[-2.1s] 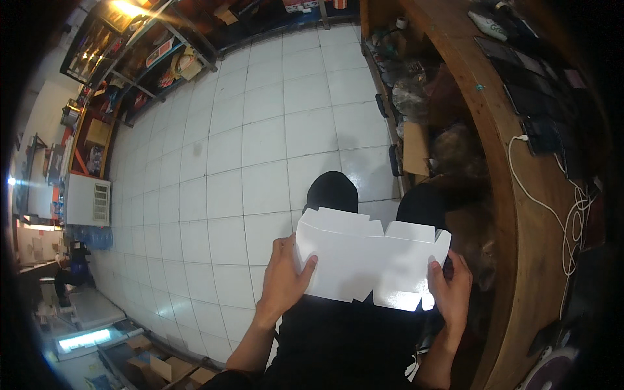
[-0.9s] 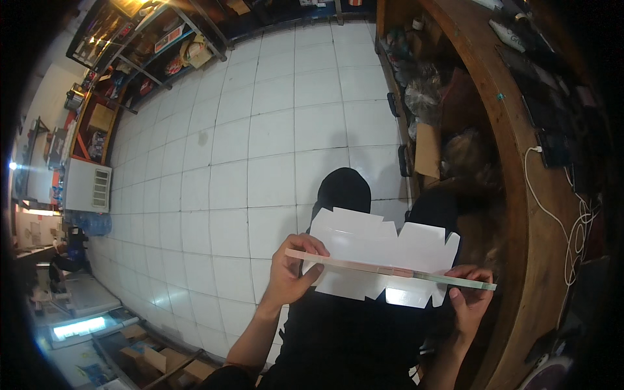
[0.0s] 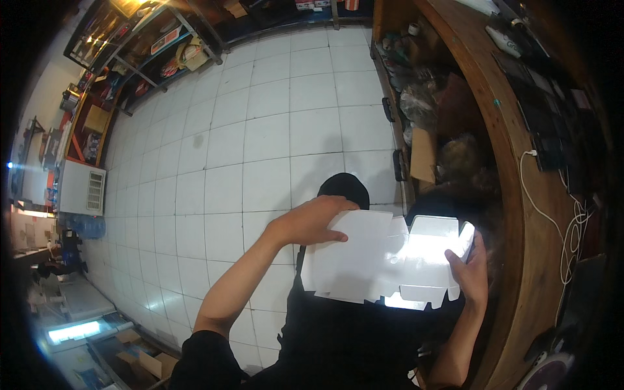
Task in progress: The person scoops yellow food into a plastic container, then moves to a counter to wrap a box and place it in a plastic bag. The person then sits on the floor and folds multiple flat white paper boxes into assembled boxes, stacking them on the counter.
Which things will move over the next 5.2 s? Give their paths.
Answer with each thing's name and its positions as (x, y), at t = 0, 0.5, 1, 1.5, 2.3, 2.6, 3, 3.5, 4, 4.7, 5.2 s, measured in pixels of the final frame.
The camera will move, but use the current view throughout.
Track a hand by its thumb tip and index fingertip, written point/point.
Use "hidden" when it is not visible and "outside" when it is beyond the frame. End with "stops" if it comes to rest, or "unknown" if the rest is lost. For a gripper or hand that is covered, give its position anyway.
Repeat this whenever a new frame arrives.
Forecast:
stack of flat white paper boxes: (384, 255) (377, 258) (368, 266) (368, 278) (367, 266) (365, 263) (365, 265) (379, 273) (373, 275) (380, 276) (373, 294)
left hand: (344, 238)/(356, 208) (342, 233)/(357, 207) (339, 235)/(347, 225) (336, 250)/(346, 236) (323, 243)/(332, 220) (322, 237)/(330, 224) (319, 246)/(321, 245) (344, 249)/(354, 238) (342, 249)/(349, 239) (336, 253)/(341, 243) (368, 275)/(375, 251)
right hand: (448, 255)/(462, 226) (387, 226)/(387, 198) (370, 238)/(367, 226) (366, 253)/(364, 247) (375, 249)/(365, 238) (375, 251)/(363, 237) (372, 247)/(362, 233) (380, 242)/(374, 218) (380, 246)/(381, 239) (413, 259)/(418, 232) (402, 278)/(397, 258)

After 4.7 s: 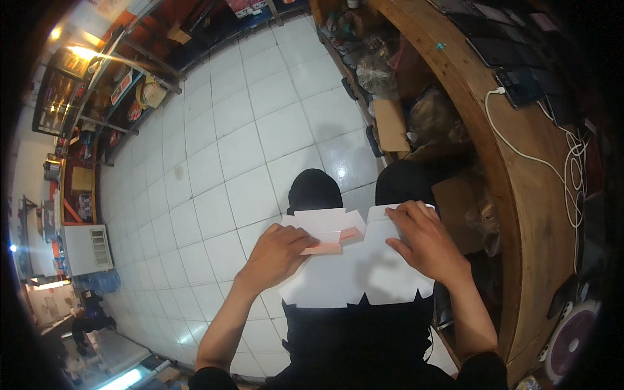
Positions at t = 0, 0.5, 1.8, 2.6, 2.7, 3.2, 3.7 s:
stack of flat white paper boxes: (359, 268) (356, 288) (362, 302) (368, 301) (366, 301) (300, 258) (349, 250)
left hand: (309, 255)/(312, 244) (345, 271)/(346, 245) (371, 275)/(378, 263) (369, 278)/(378, 266) (359, 290)/(369, 274) (237, 290)/(238, 253) (293, 239)/(296, 221)
right hand: (391, 242)/(389, 213) (385, 265)/(375, 245) (411, 267)/(409, 244) (413, 287)/(427, 258) (418, 302)/(429, 262) (354, 245)/(347, 196) (350, 228)/(331, 208)

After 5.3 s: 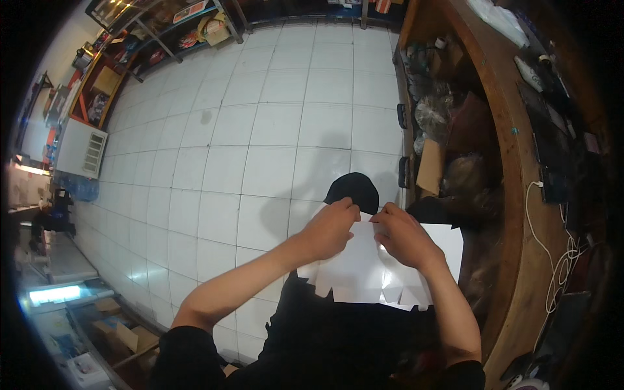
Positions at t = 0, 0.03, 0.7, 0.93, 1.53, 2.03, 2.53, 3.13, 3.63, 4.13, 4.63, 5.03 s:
stack of flat white paper boxes: (375, 265) (374, 265) (372, 276) (375, 272) (386, 274) (381, 276) (383, 269) (382, 281) (382, 280) (395, 269) (396, 240) (383, 234)
left hand: (349, 234)/(356, 220) (349, 233)/(355, 221) (362, 247)/(370, 231) (354, 245)/(365, 236) (391, 251)/(396, 232) (379, 261)/(387, 257) (386, 245)/(396, 222) (384, 256)/(396, 247) (386, 257)/(404, 251) (414, 260)/(427, 239) (360, 304)/(378, 290) (346, 297)/(361, 283)
right hand: (379, 235)/(376, 224) (379, 235)/(375, 224) (374, 255)/(371, 244) (382, 251)/(380, 235) (410, 241)/(409, 231) (395, 246)/(397, 234) (415, 252)/(417, 228) (405, 269)/(405, 260) (425, 268)/(427, 261) (424, 282)/(432, 280) (409, 306)/(428, 287) (396, 306)/(394, 291)

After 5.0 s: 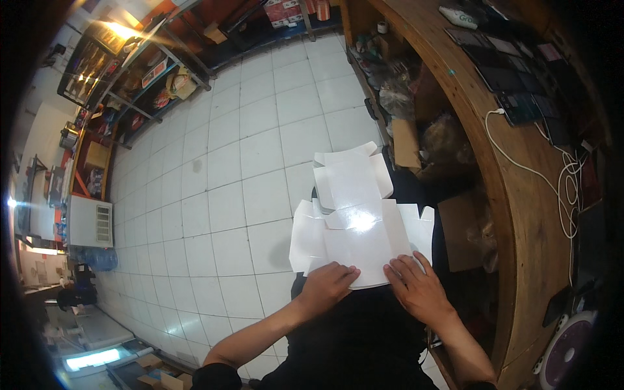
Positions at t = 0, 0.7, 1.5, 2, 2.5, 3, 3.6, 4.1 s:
stack of flat white paper boxes: (359, 218) (359, 208) (477, 166) (545, 193) (542, 201) stops
stack of flat white paper boxes: (310, 239) (310, 239) (310, 239) (310, 239) (310, 239) (360, 241) stops
left hand: (348, 288)/(356, 271) (354, 259)/(343, 256) (241, 207)/(255, 196) unknown
right hand: (397, 284)/(390, 269) (382, 251)/(385, 245) (552, 227)/(549, 210) (526, 230)/(531, 214) (440, 233)/(442, 222) (405, 224)/(410, 203) (396, 210)/(391, 195) (344, 217)/(337, 200)

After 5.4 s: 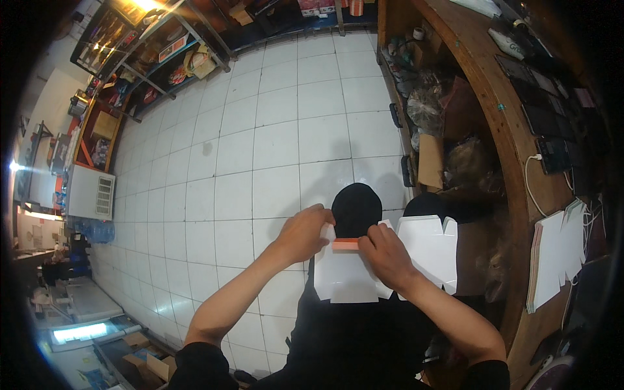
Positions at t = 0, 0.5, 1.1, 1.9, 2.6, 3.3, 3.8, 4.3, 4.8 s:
stack of flat white paper boxes: (371, 273) (373, 275) (382, 268) (390, 267) (376, 274) (368, 300) (351, 289) (362, 304) (359, 304)
left hand: (324, 239)/(328, 225) (332, 247)/(335, 234) (338, 249)/(351, 236) (381, 241)/(383, 220) (395, 255)/(405, 237) (384, 278)/(394, 266) (384, 291)/(389, 280) (382, 287)/(384, 281) (385, 289)/(379, 279)
right hand: (368, 252)/(363, 244) (369, 252)/(367, 248) (388, 233)/(383, 226) (425, 244)/(421, 224) (425, 257)/(419, 240) (415, 285)/(412, 270) (404, 303)/(405, 289) (426, 298)/(432, 283) (414, 308)/(422, 292)

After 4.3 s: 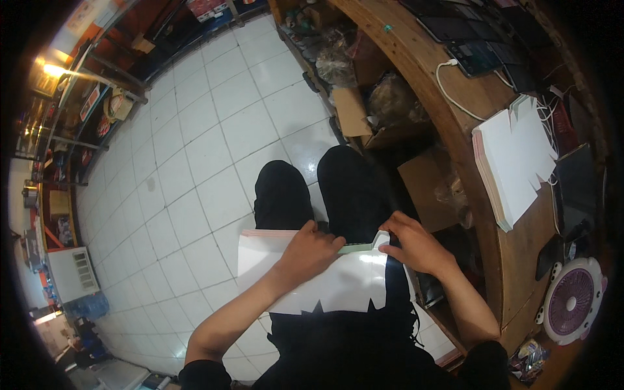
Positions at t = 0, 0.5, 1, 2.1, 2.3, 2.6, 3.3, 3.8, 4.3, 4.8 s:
stack of flat white paper boxes: (320, 277) (316, 278) (230, 261) (188, 258) (182, 231) (252, 203) (322, 234) stops
left hand: (334, 253)/(335, 247) (339, 254)/(329, 246) (183, 249)/(177, 243) (139, 256)/(150, 251) (138, 228)/(149, 241) (201, 206)/(224, 204) (256, 241)/(253, 223) (255, 231)/(258, 218) (259, 236)/(258, 231) (272, 229)/(271, 208)
right hand: (384, 249)/(384, 231) (375, 263)/(376, 245) (370, 202)/(369, 171) (261, 239)/(260, 226) (268, 186)/(270, 168) (298, 192)/(286, 181) (303, 209)/(286, 199) (304, 212)/(286, 201) (307, 214)/(287, 200) (307, 214)/(295, 201)

